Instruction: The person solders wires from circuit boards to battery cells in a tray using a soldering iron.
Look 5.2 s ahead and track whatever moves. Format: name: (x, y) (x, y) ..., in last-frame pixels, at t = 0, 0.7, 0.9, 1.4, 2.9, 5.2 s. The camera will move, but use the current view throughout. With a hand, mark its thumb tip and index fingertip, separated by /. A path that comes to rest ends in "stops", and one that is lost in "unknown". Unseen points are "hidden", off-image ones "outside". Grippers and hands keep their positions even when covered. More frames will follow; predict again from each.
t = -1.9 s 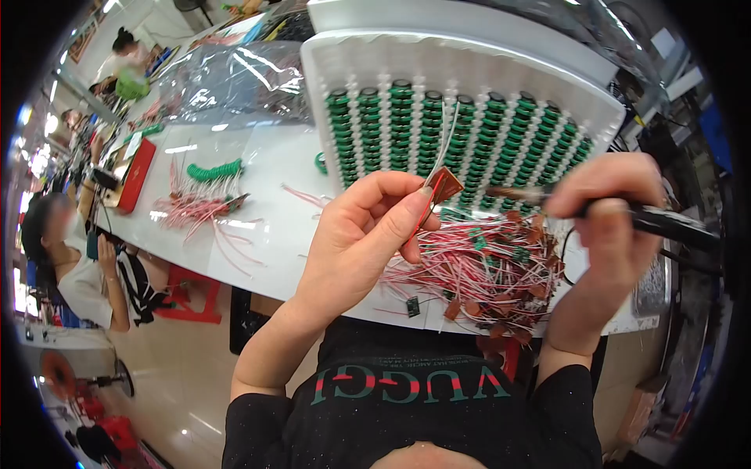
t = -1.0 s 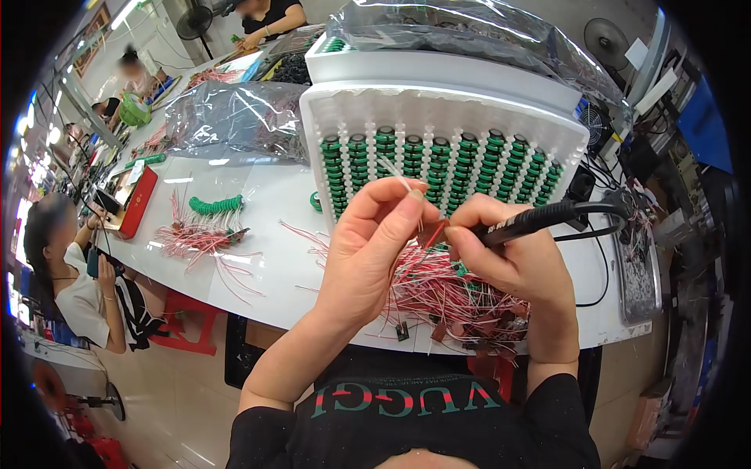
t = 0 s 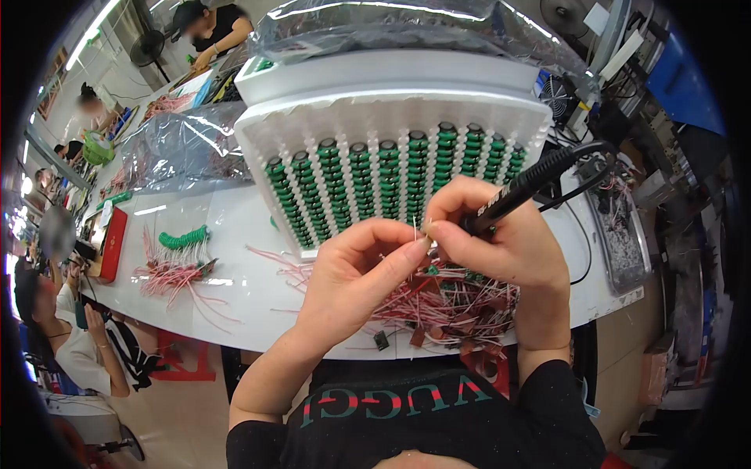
black soldering iron: (510, 199) (552, 118) (549, 103) (568, 108) (540, 96) (523, 94)
small brown circuit board with wires: (429, 250) (462, 213) (470, 211) hidden (470, 206) hidden
left hand: (419, 248)/(423, 241) (448, 163)/(451, 169) (456, 164)/(458, 167) (439, 152)/(455, 135) (456, 160)/(460, 169) unknown
right hand: (440, 232)/(441, 226) (570, 101)/(552, 104) (576, 85)/(555, 89) (601, 89)/(581, 92) (569, 73)/(551, 82) (543, 62)/(527, 76)

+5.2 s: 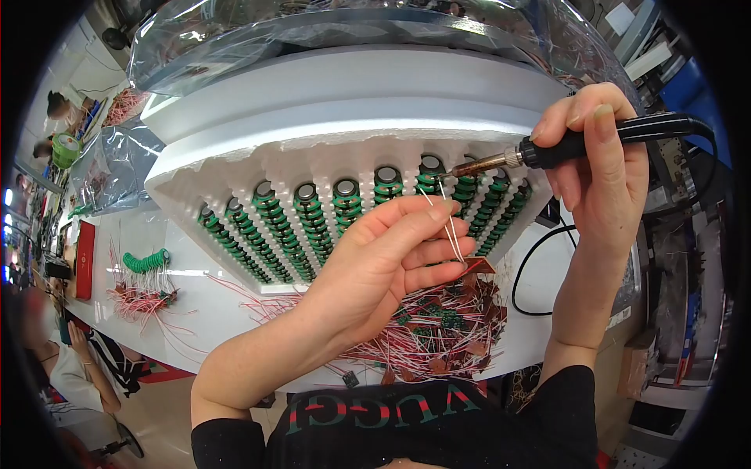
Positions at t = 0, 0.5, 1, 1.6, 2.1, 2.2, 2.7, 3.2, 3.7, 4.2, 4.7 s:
black soldering iron: (561, 148) (562, 148) (563, 148) (563, 149) (566, 149) (565, 148) (569, 147) (568, 150) (571, 149) (577, 145) (564, 136)

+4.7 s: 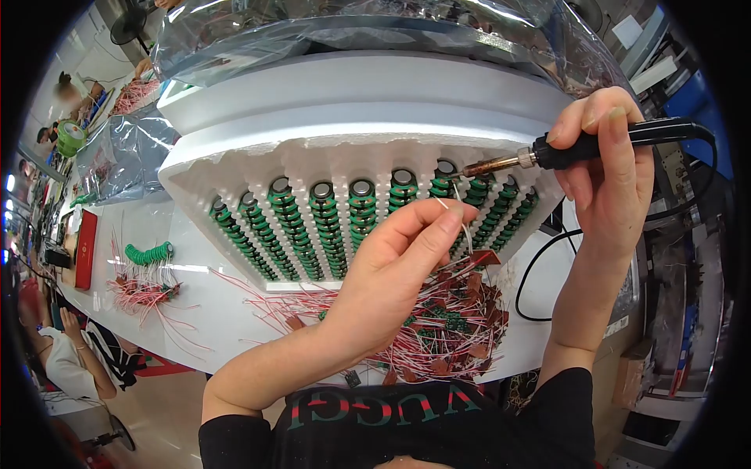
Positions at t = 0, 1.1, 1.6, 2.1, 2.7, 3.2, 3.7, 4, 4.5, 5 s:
small brown circuit board with wires: (482, 259) (458, 271) (456, 269) (457, 269) (458, 272) stops
left hand: (453, 219)/(469, 218) (443, 205)/(463, 208) (443, 199)/(465, 205) (443, 196)/(466, 205) (438, 201)/(461, 208) (438, 205)/(460, 209) (440, 206)/(459, 207) (438, 205)/(460, 207) (445, 199)/(467, 205) (445, 194)/(465, 203)

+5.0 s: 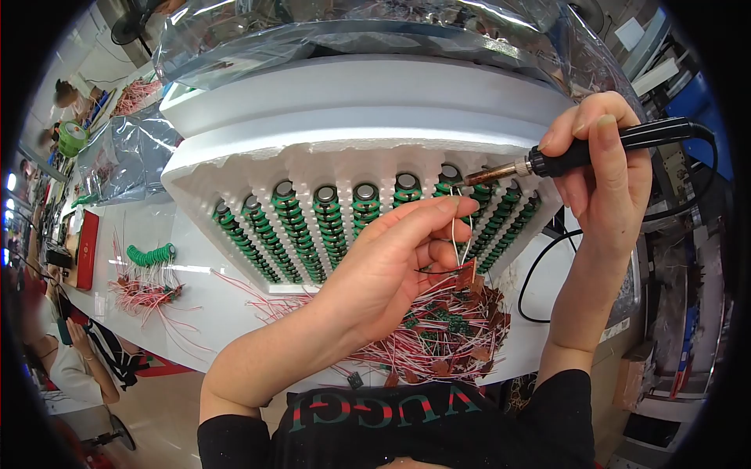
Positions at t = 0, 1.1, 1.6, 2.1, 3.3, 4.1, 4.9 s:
black soldering iron: hidden (575, 160) (595, 177) (591, 172) (600, 149) (600, 172) (602, 173)
small brown circuit board with wires: (466, 274) (464, 274) (465, 274) (460, 271) hidden (341, 360) (342, 366)
round green cell: (449, 174) (449, 174) (449, 174) (449, 174) (451, 200) (358, 293) (352, 291)
left hand: (448, 200)/(468, 208) (452, 203)/(469, 211) (456, 215)/(464, 211) (464, 232)/(463, 215) (468, 248)/(476, 252) (356, 330)/(365, 318) (352, 332)/(362, 321)

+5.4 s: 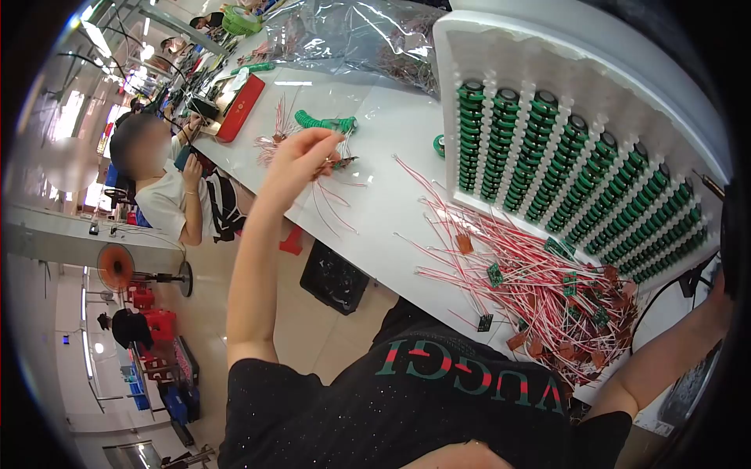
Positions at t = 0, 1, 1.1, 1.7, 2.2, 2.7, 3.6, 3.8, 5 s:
small brown circuit board with wires: (329, 166) (345, 161) stops
small brown and green circuit board with wires: (495, 274) (495, 274) (495, 274) (498, 278) (497, 279) hidden hidden (474, 161) hidden
left hand: (336, 136)/(340, 141) (468, 266)/(470, 258) (488, 271)/(492, 261) (500, 279)/(500, 264) (491, 279)/(492, 268) (502, 273)/(505, 258) (519, 264)/(538, 237) (466, 211)/(472, 130) (563, 245)/(575, 202)

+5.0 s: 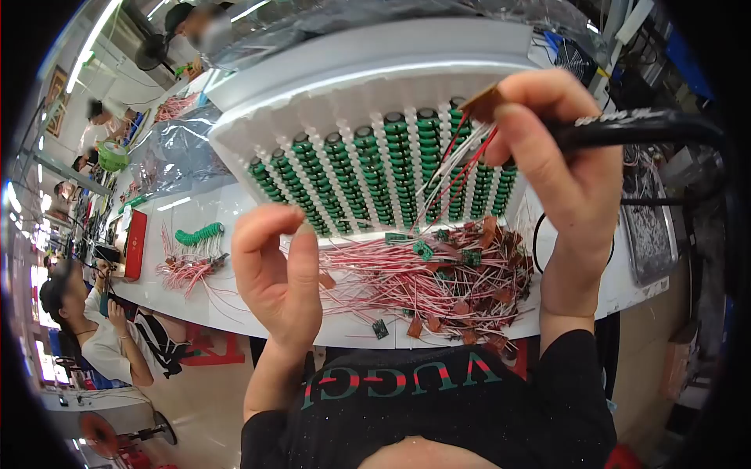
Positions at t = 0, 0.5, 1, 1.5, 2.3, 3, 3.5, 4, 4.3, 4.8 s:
black soldering iron: (581, 132) (564, 130) (541, 141) (535, 124) (607, 186) (534, 203) (465, 232) (450, 210) (434, 225) (432, 250)
small brown and green circuit board with wires: (481, 103) (526, 74) (533, 79) (515, 65) (404, 152) (317, 232) (337, 231) (319, 220) hidden hidden
small green circuit board with wires: (422, 250) (448, 239) (466, 227) (412, 249) (394, 256) hidden hidden hidden hidden hidden
left hand: (321, 236)/(300, 205) (429, 245)/(397, 201) (467, 242)/(419, 184) (406, 265)/(380, 206) (347, 261)/(350, 231) (318, 235)/(318, 201) (323, 237)/(318, 189) (317, 236)/(315, 205) (337, 252)/(338, 219) (294, 250)/(359, 253)
right hand: (507, 121)/(496, 107) (537, 87)/(518, 74) (546, 96)/(516, 82) (526, 79)/(512, 72) (611, 143)/(577, 115) (455, 210)/(443, 189) (391, 241)/(399, 222) (387, 230)/(392, 209) (380, 243)/(380, 226) (386, 255)/(376, 248)

